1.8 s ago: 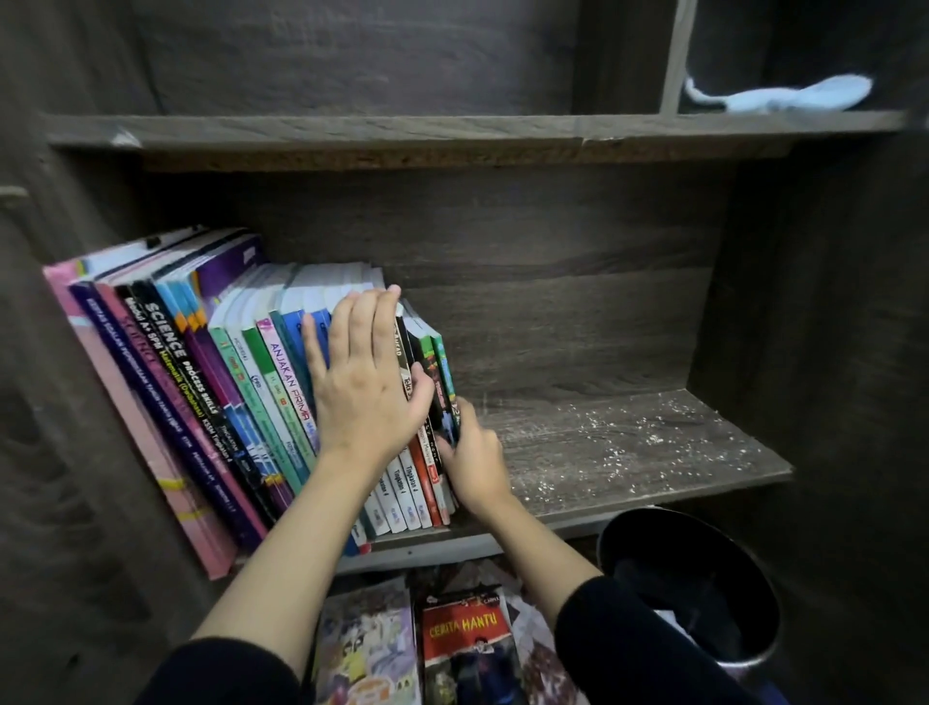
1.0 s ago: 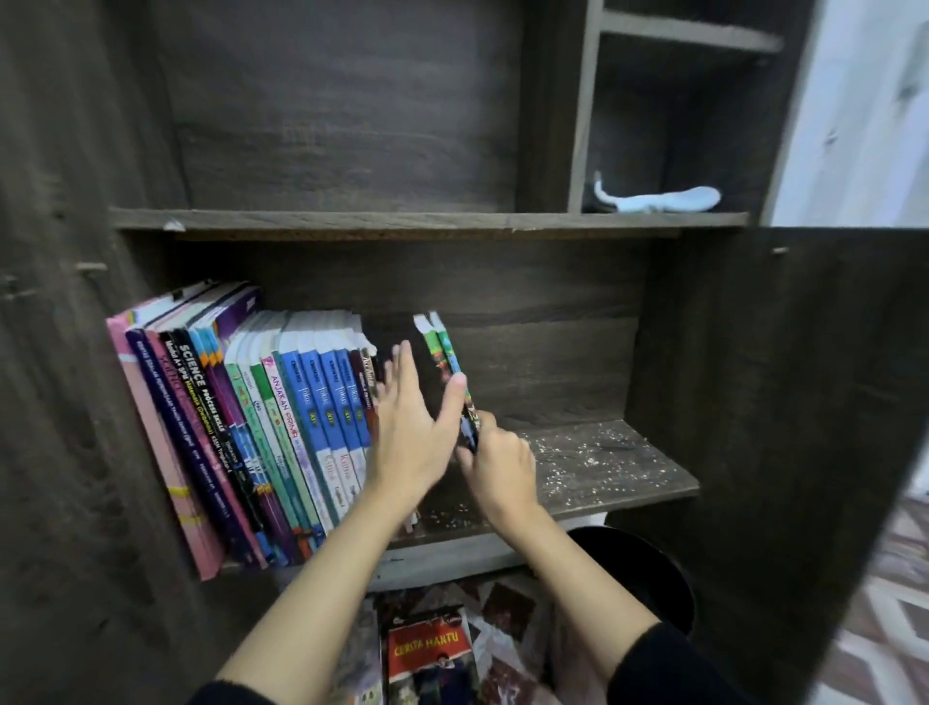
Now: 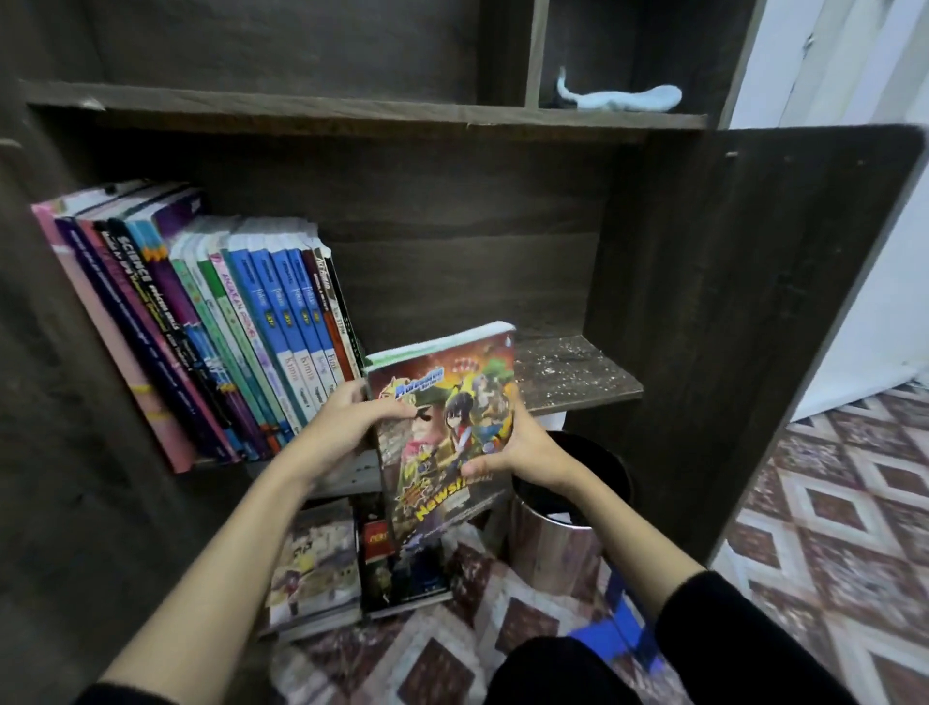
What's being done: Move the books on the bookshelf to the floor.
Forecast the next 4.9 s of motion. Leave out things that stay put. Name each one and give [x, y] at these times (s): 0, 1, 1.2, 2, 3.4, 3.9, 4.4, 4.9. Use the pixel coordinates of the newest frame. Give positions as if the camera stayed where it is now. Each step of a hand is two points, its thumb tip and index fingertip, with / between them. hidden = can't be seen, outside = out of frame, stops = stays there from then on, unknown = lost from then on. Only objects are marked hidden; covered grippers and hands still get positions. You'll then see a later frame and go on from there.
Newsflash comic book bunch: [444, 433] [427, 582] [425, 569] [405, 551] stops
left hand: [432, 406]/[404, 392] [384, 601]/[389, 598] [386, 580]/[390, 574] [389, 570]/[357, 553] [301, 337]/[304, 313] [314, 281]/[288, 234] [314, 290]/[284, 238] [319, 306]/[282, 234]
right hand: [460, 476]/[487, 388] [434, 603]/[441, 599] [427, 586]/[439, 586] [416, 563]/[436, 552] [362, 349]/[382, 323] [333, 327]/[343, 303] [347, 365]/[377, 325] [347, 377]/[370, 341]

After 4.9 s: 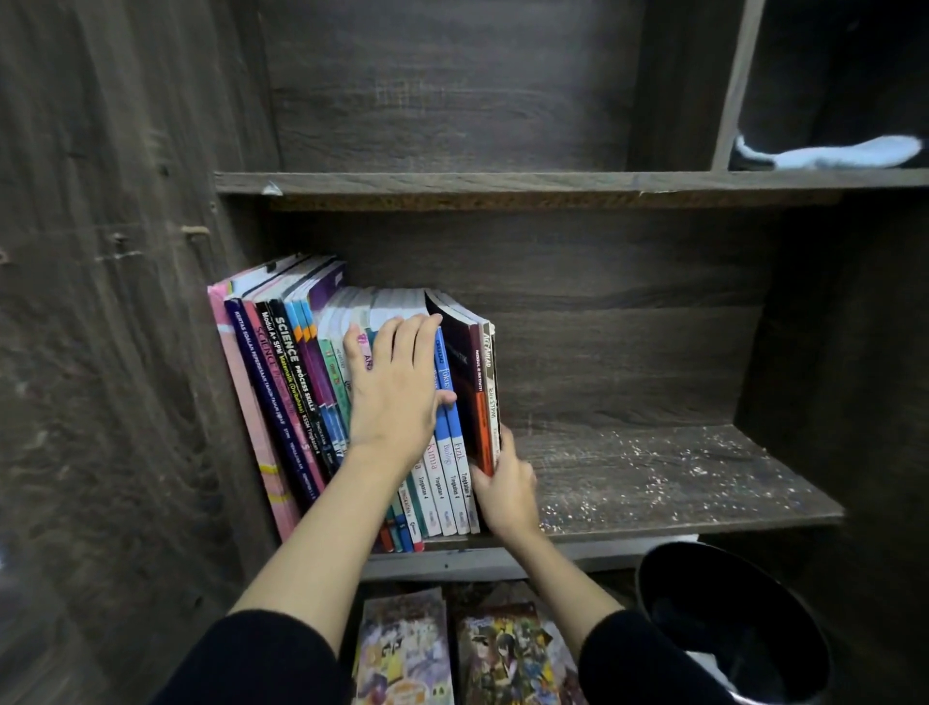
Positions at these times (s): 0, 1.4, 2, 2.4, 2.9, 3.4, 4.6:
black Hot Tips Sejarah book bunch: [482, 407] [552, 442] [673, 471] [621, 597] outside outside outside
left hand: [453, 385]/[424, 307] [605, 423]/[593, 420] [744, 451]/[702, 444] [572, 620]/[538, 525] outside outside outside
right hand: [468, 461]/[493, 420] [728, 518]/[636, 491] [817, 604]/[722, 574] [744, 672]/[728, 633] outside outside outside

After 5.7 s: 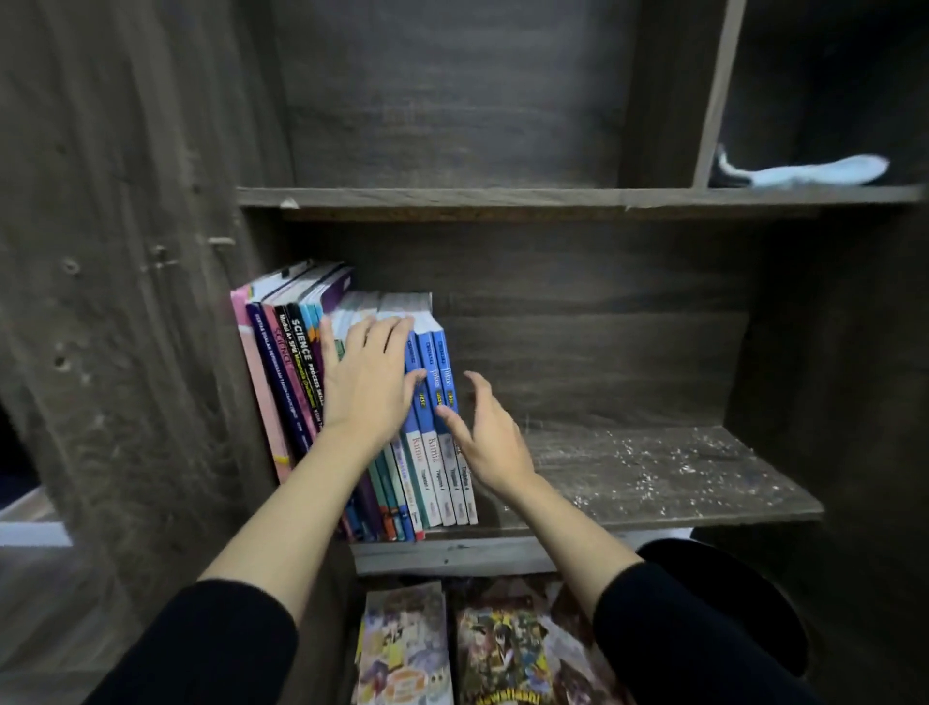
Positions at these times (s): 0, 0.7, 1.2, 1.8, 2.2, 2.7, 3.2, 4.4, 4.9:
blue Fokus Fizik and Biologi books: [446, 422] [450, 410] [459, 411] [456, 415] [453, 431] [462, 392] [544, 414] outside outside
left hand: [421, 360]/[403, 303] [416, 367]/[401, 316] [416, 370]/[402, 319] [500, 380]/[413, 340] [463, 398]/[410, 364] [467, 376]/[442, 364] [428, 424]/[465, 397] outside outside
right hand: [439, 400]/[468, 365] [440, 415]/[467, 380] [453, 450]/[470, 408] [470, 483]/[478, 457] [488, 487]/[449, 534] [504, 458]/[479, 485] [612, 462]/[591, 455] outside outside

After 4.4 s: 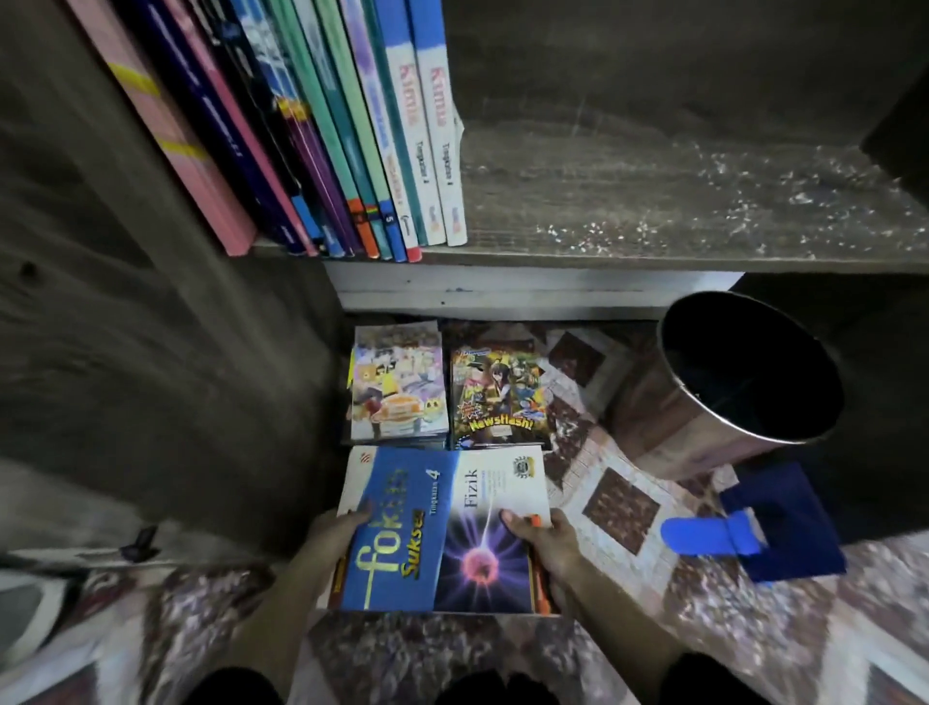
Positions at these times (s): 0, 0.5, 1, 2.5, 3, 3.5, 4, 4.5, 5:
blue Fokus Fizik and Biologi books: [443, 529] [427, 528] [429, 529] [425, 476] stops
two blue Fokus Kimia books: [427, 116] [427, 116] [427, 116] [427, 116] [413, 93] [441, 87] [444, 89] [433, 82] [421, 133]
left hand: [377, 509]/[375, 519] [355, 514]/[349, 523] [382, 481]/[371, 460] outside outside outside outside outside outside
right hand: [502, 526]/[513, 518] [490, 541]/[496, 538] [497, 518]/[520, 493] [368, 4]/outside [379, 31]/outside [414, 25]/outside [415, 98]/[456, 31] [413, 146]/[461, 71] [535, 198]/[504, 254]

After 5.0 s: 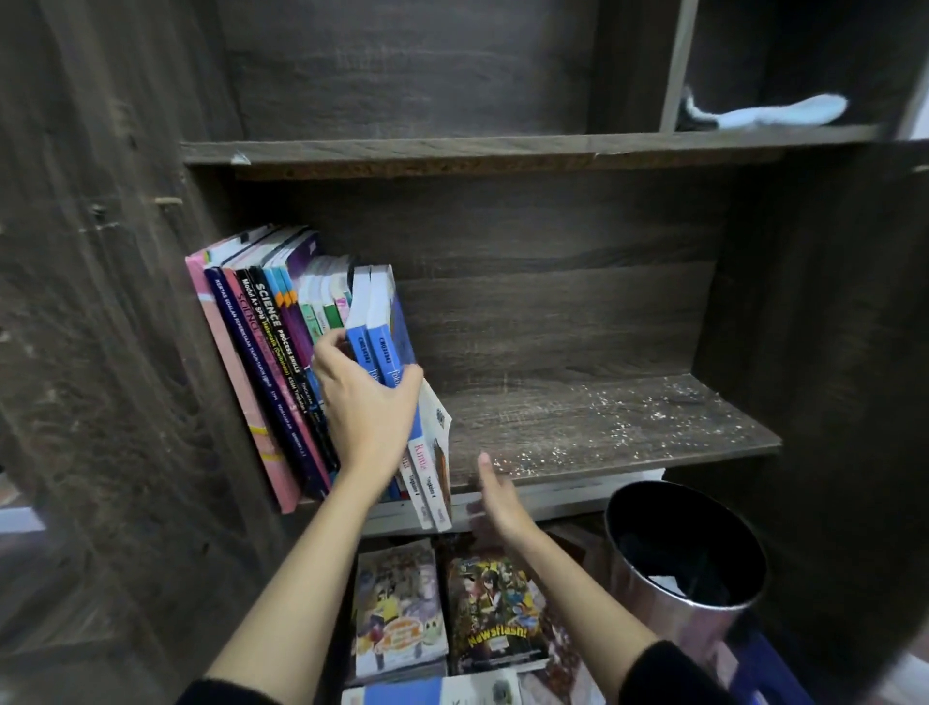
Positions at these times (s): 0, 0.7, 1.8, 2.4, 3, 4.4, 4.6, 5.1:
two blue Fokus Kimia books: [406, 400] [405, 399] [518, 567] [526, 686] [512, 624] [502, 622] stops
left hand: [407, 364]/[345, 333] [379, 390]/[327, 356] [427, 542]/[428, 482] [460, 600]/[460, 587] [464, 598]/[462, 583] [441, 536]/[449, 523] [405, 489]/[418, 483] [324, 341]/[312, 284]
right hand: [478, 448]/[467, 482] [435, 477]/[407, 493] [606, 668]/[587, 600] outside [540, 644]/[534, 632] [516, 545]/[509, 544] [503, 507]/[495, 503] [365, 389]/[393, 352]

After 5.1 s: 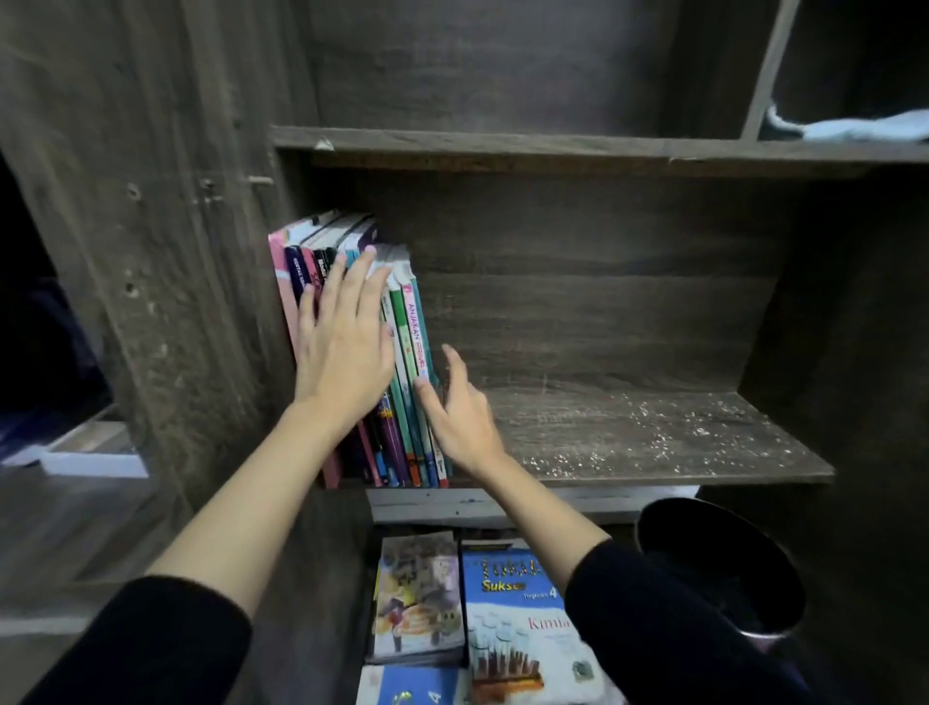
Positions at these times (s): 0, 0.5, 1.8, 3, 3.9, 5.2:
teal Strategi Pendidikan Islam book bunch: [418, 371] [422, 361] [425, 385] [422, 361] [689, 543] outside
left hand: [385, 324]/[379, 268] [384, 330]/[380, 276] [451, 381]/[386, 350] [444, 434]/[400, 394] [653, 614]/[632, 579] outside
right hand: [417, 375]/[444, 341] [412, 376]/[436, 332] [441, 490]/[442, 418] [443, 362]/[429, 350] [770, 558]/[770, 523] outside

